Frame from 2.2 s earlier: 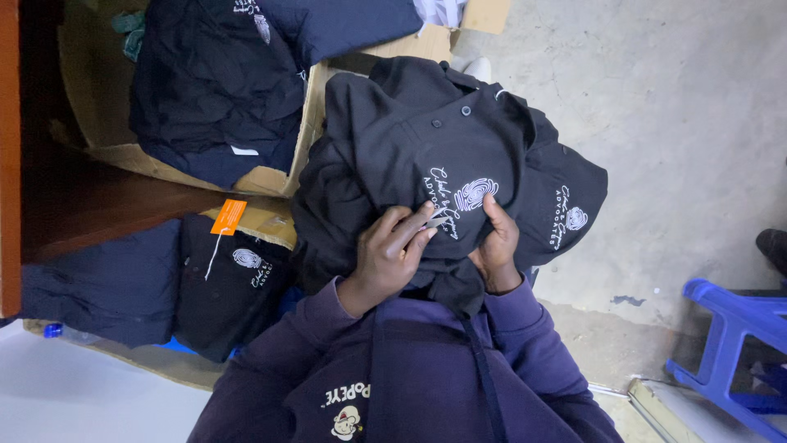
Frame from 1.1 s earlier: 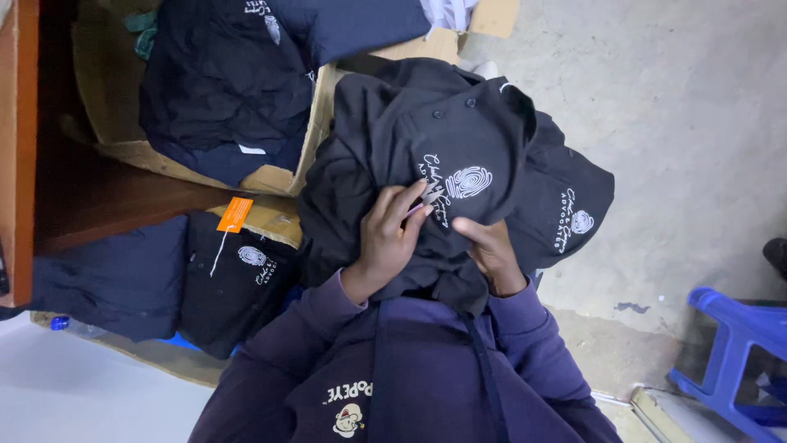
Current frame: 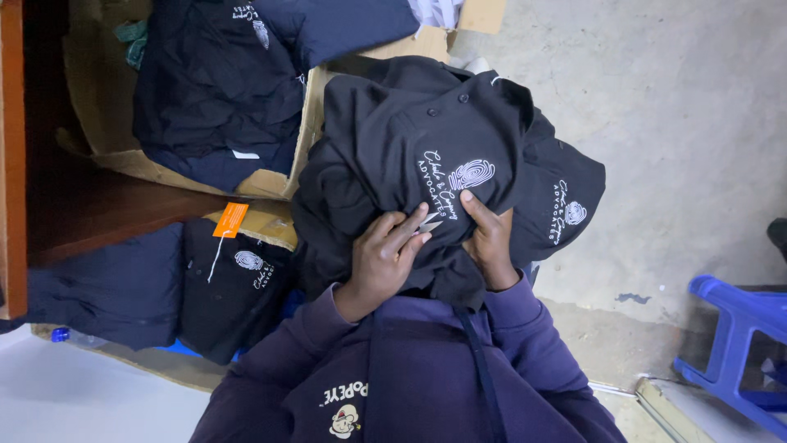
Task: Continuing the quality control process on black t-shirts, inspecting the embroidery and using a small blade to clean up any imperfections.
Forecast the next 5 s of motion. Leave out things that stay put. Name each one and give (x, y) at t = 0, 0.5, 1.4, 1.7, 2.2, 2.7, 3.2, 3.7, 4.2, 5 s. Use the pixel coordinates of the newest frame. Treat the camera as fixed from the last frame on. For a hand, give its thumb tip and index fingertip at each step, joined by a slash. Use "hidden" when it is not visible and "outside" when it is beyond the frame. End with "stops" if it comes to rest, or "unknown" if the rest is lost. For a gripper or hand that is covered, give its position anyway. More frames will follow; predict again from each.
pink thread snips: (424, 226) (429, 220) (420, 220) (424, 218) (424, 216) (421, 213) (412, 219) (417, 215) (418, 210) (416, 217)
left hand: (428, 242)/(428, 215) (432, 233)/(435, 214) (428, 232)/(426, 209) (428, 233)/(428, 210) (426, 229)/(429, 214) (421, 226)/(424, 210) (423, 232)/(419, 211) (425, 225)/(424, 211) (422, 224)/(421, 209) (421, 231)/(421, 209)
right hand: (470, 200)/(488, 176) (468, 197)/(485, 177) (469, 203)/(489, 176) (473, 203)/(492, 176) (472, 205)/(490, 182) (471, 203)/(485, 181) (472, 207)/(478, 187) (473, 209)/(478, 191) (474, 209)/(479, 190) (463, 220)/(448, 203)

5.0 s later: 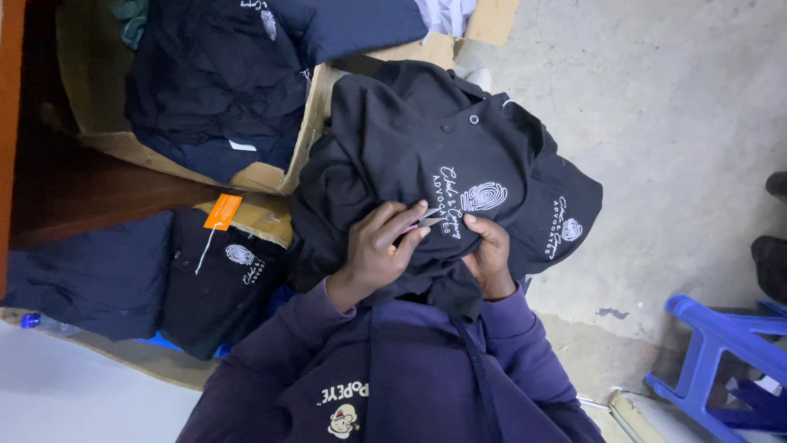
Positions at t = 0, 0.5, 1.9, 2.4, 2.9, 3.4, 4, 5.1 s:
right hand: (466, 226)/(452, 208) (466, 233)/(454, 210) (469, 233)/(455, 206) (468, 237)/(453, 207) (469, 237)/(454, 207) (473, 239)/(456, 206) (473, 246)/(454, 207) (467, 251)/(456, 210)

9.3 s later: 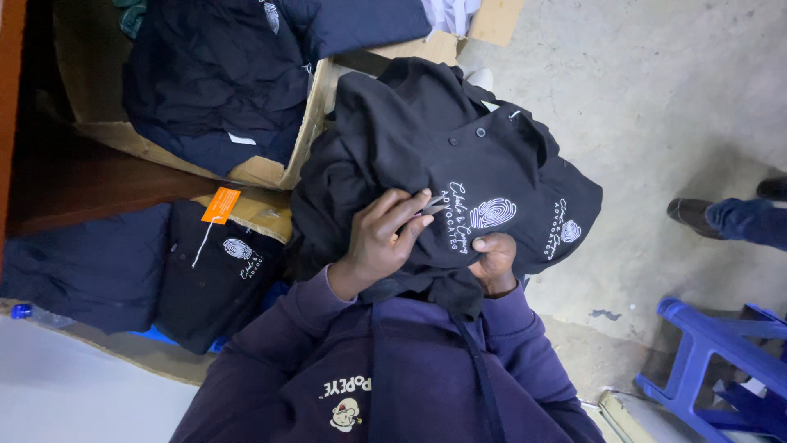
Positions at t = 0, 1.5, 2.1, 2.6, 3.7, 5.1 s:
black polo shirt with white embroidered logo: (439, 194) (426, 189) (422, 186) (413, 175) (426, 191) (413, 191)
pink thread snips: (430, 207) hidden hidden hidden (290, 125) outside
left hand: (431, 222)/(433, 204) (354, 150)/(346, 112) (359, 226)/(356, 224) (452, 174)/(450, 151) (287, 140)/(286, 128) outside
right hand: (478, 255)/(458, 211) (468, 240)/(453, 203) (455, 242)/(450, 242) (436, 244)/(433, 231) (475, 239)/(459, 194) (470, 227)/(470, 186)

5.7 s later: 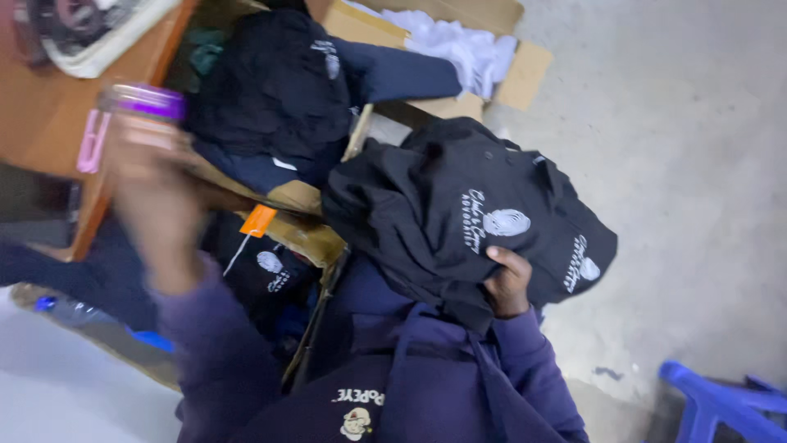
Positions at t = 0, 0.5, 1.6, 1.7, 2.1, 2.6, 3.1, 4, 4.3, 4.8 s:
black polo shirt with white embroidered logo: (449, 215) (460, 206) (459, 204) (455, 205) (452, 208) (451, 207) (450, 207) (452, 209) (452, 208) (512, 225)
purple lighter: (145, 102) (481, 221) (481, 211) (472, 218) (470, 201) (477, 211) (483, 214) (496, 220) (496, 200) (471, 213)
left hand: (166, 143)/(146, 109) (483, 236)/(480, 225) (471, 218)/(473, 222) (462, 200)/(470, 229) (457, 194)/(462, 221) (464, 199)/(464, 225) (471, 213)/(465, 238) (485, 225)/(471, 248) (478, 192)/(468, 219) (471, 232)/(460, 213)
right hand: (491, 261)/(491, 231) (510, 261)/(499, 229) (501, 263)/(492, 227) (499, 264)/(490, 230) (497, 265)/(492, 232) (496, 262)/(491, 229) (497, 259)/(490, 231) (493, 263)/(486, 237) (497, 263)/(493, 234) (618, 304)/(628, 276)

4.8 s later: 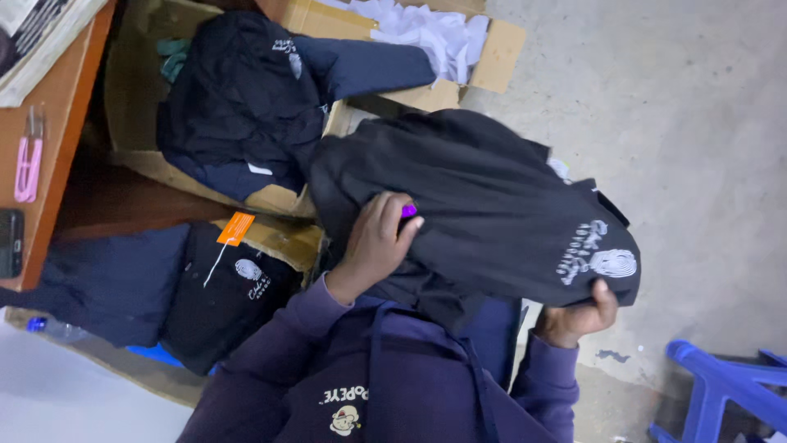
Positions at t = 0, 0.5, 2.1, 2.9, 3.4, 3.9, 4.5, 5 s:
black polo shirt with white embroidered logo: (480, 215) (450, 213) (489, 268) stops
pink thread snips: (30, 158) (30, 158) (277, 135) (314, 173) (346, 205) (346, 261) (382, 229) (488, 331)
purple lighter: (407, 212) (363, 229) hidden outside hidden hidden hidden hidden
black polo shirt with logo and hang tags: (243, 92) (243, 92) (223, 92) (337, 212) (392, 219) (385, 215) (414, 186) (415, 216)
left hand: (425, 229)/(413, 209) (366, 234)/(377, 214) (284, 143)/(273, 116) (376, 287)/(397, 308) (370, 222)/(359, 192) (386, 251)/(373, 245) (395, 233)/(392, 219) (494, 345)/(483, 340)
right hand: (592, 290)/(602, 260) (545, 256)/(546, 240) (434, 225)/(440, 213) (455, 278)/(465, 257) (525, 275)/(458, 244) (442, 251)/(443, 238) (538, 193)/(555, 180) (487, 252)/(454, 256)

